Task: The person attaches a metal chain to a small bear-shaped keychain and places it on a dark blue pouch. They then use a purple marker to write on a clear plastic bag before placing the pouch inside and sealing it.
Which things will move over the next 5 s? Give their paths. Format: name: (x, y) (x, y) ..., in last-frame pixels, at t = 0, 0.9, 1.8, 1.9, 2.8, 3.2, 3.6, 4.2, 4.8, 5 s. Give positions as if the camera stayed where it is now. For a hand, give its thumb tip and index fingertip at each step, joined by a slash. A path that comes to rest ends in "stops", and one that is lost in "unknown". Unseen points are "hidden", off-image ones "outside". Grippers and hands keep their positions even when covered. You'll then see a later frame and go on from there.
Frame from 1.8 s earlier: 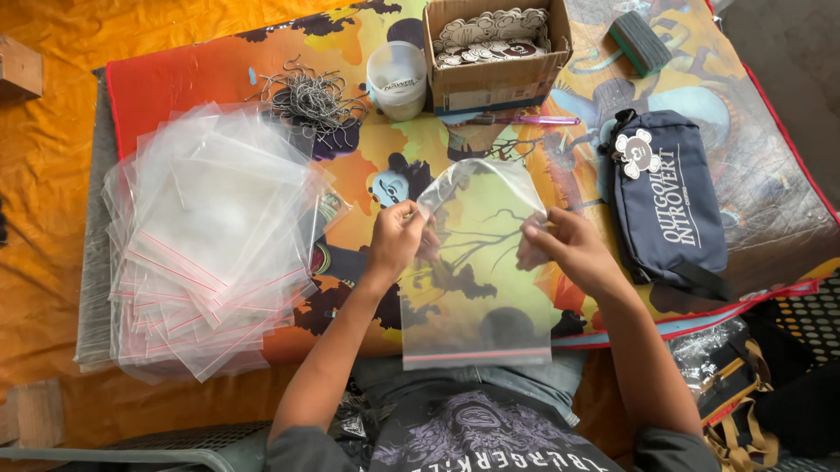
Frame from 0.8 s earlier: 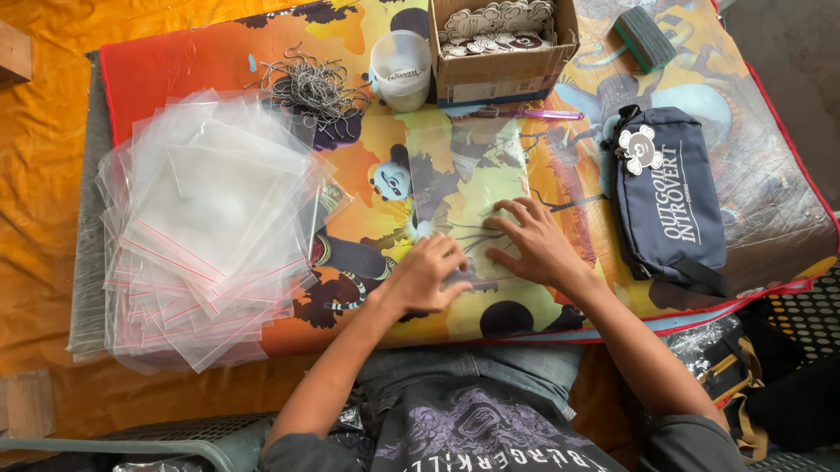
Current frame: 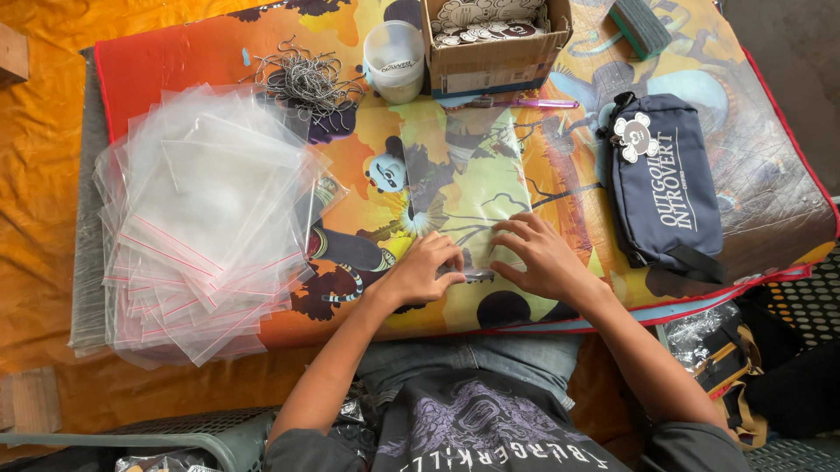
dark blue pouch with bear tag: (664, 181) (664, 181) (664, 181) (666, 182) (577, 228) (511, 234) (463, 223) (519, 236) (533, 301) (540, 280)
left hand: (468, 278)/(458, 270) (443, 261)/(442, 254) (483, 265)/(462, 244) (519, 248)/(510, 233) (540, 162)/(536, 174) (476, 212)/(466, 209) (463, 208)/(451, 206) (468, 252)/(457, 246) (457, 244)/(456, 250) (465, 243)/(460, 251)
right hand: (493, 266)/(494, 245) (506, 244)/(496, 244) (627, 197)/(641, 188) (689, 192)/(731, 184) (612, 235)/(616, 208) (552, 243)/(549, 200) (467, 278)/(486, 227) (537, 270)/(538, 234) (565, 320)/(554, 292) (563, 308)/(556, 276)

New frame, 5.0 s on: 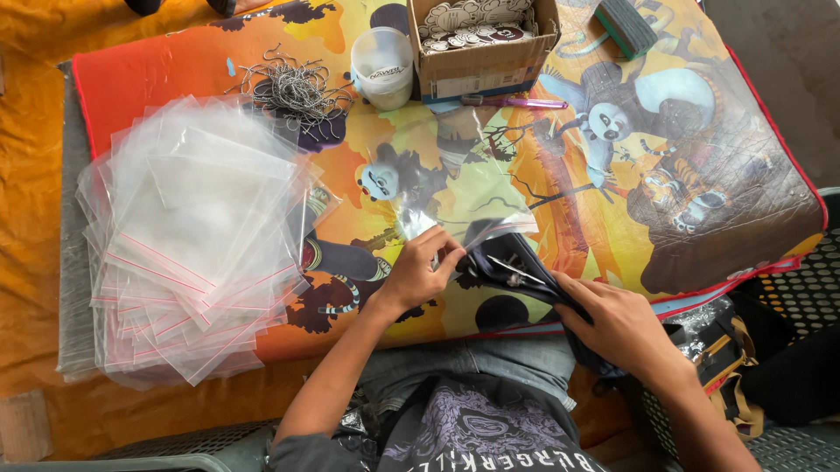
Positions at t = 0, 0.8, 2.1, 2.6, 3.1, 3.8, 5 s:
clear zip bag with red seal: (462, 184) (468, 203) (474, 215) (452, 190) stops
dark blue pouch with bear tag: (538, 282) (494, 236) (485, 233) (453, 191) (452, 189) stops
left hand: (463, 249)/(457, 257) (499, 242)/(495, 250) (502, 337)/(469, 248) (473, 291)/(446, 237) (462, 278)/(439, 254) (465, 257)/(461, 259) (458, 272)/(437, 260)
right hand: (563, 310)/(555, 278) (499, 268)/(512, 247) (541, 332)/(530, 216) (519, 261)/(517, 216) (505, 257)/(518, 222) (507, 274)/(512, 249) (498, 281)/(500, 263)

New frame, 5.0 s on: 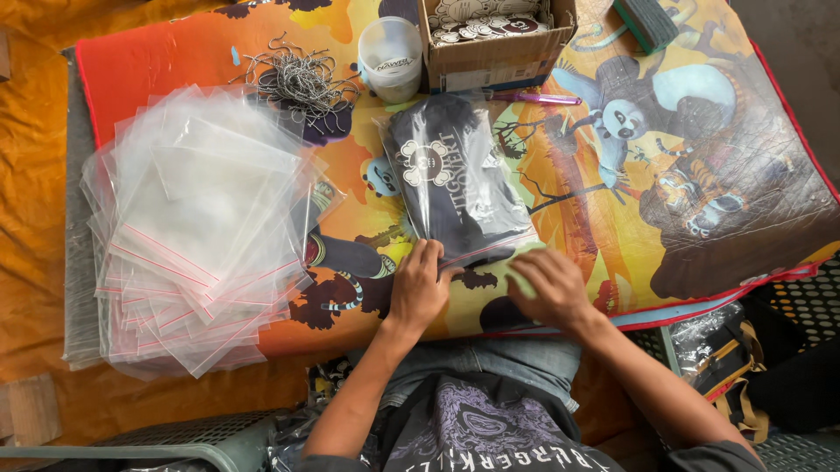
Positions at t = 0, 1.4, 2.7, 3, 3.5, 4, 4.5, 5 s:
left hand: (462, 271)/(441, 259) (448, 286)/(436, 258) (411, 196)/(391, 186) (389, 126)/(380, 120) (385, 124)/(385, 120) (447, 217)/(432, 187) (461, 274)/(465, 269) (472, 268)/(468, 268)
right hand: (502, 282)/(505, 264) (514, 267)/(516, 247) (447, 149)/(450, 127) (395, 43)/(398, 58) (402, 48)/(400, 58) (421, 105)/(410, 92) (519, 292)/(512, 286) (450, 283)/(457, 225)

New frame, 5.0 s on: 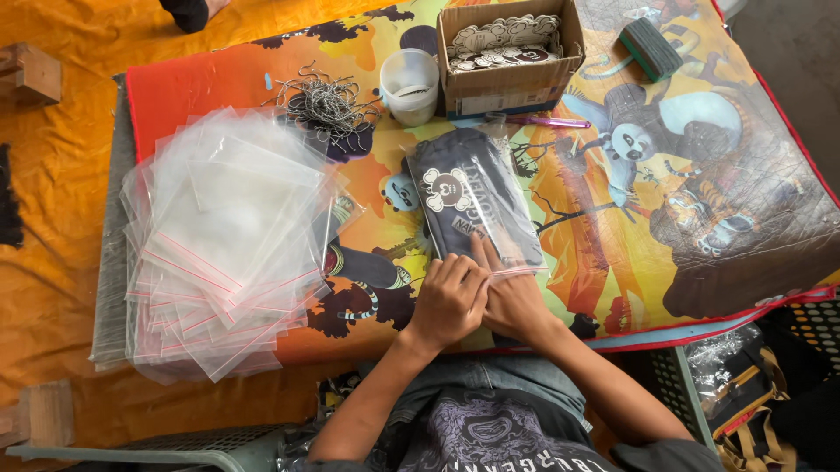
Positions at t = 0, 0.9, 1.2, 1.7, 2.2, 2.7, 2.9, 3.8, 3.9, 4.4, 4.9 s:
left hand: (488, 278)/(484, 279) (465, 322)/(475, 280) (477, 309)/(462, 277) (495, 297)/(460, 278) (477, 295)/(459, 281) (481, 299)/(464, 287) (480, 295)/(466, 287) (477, 301)/(455, 296) (477, 302)/(458, 293) (500, 286)/(490, 287) (502, 286)/(484, 288)
right hand: (465, 296)/(472, 239) (466, 303)/(479, 239) (494, 317)/(488, 267) (533, 291)/(543, 270) (527, 283)/(534, 262) (537, 271)/(544, 277) (535, 277)/(542, 273) (551, 286)/(554, 286) stops

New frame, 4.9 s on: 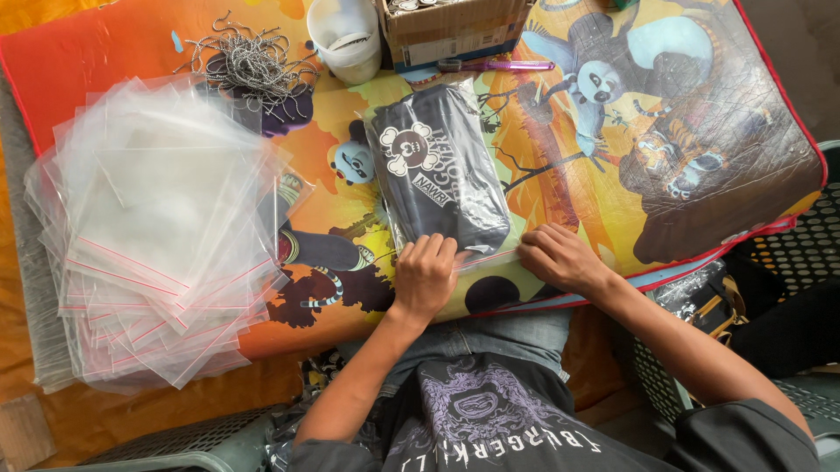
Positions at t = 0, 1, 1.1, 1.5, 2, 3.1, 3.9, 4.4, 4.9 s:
right hand: (520, 250)/(518, 249) (514, 250)/(516, 247) (515, 246)/(517, 244) (511, 253)/(515, 250) (505, 252)/(509, 252) (498, 254)/(502, 251) (501, 252)/(506, 248) (495, 254)/(497, 252) (493, 258)/(499, 253)

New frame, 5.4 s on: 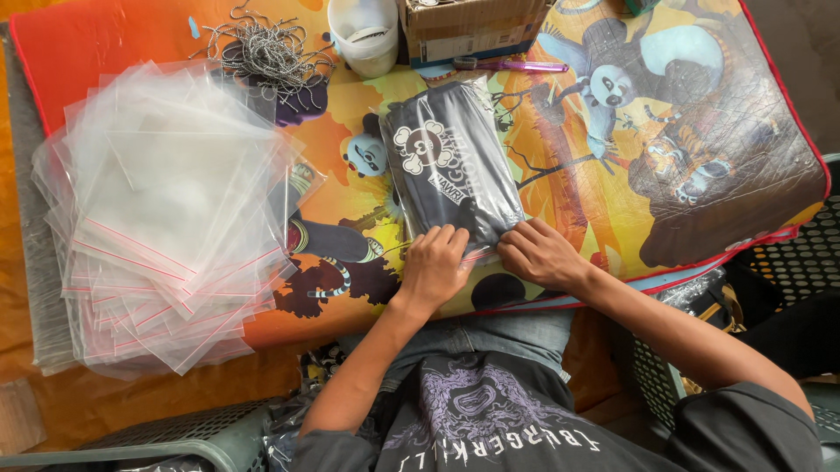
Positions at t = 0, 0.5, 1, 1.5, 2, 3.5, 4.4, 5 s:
left hand: (478, 256)/(460, 250) (461, 263)/(442, 260) (464, 260)/(445, 258) (461, 264)/(443, 258) (455, 264)/(443, 259) (456, 262)/(444, 259) (465, 258)/(436, 258) (466, 258)/(438, 257)
right hand: (500, 252)/(506, 248) (501, 252)/(508, 248) (497, 252)/(504, 249) (495, 252)/(503, 249) (498, 251)/(502, 245) (488, 259)/(490, 255) (487, 252)/(492, 251) (482, 254)/(488, 255)

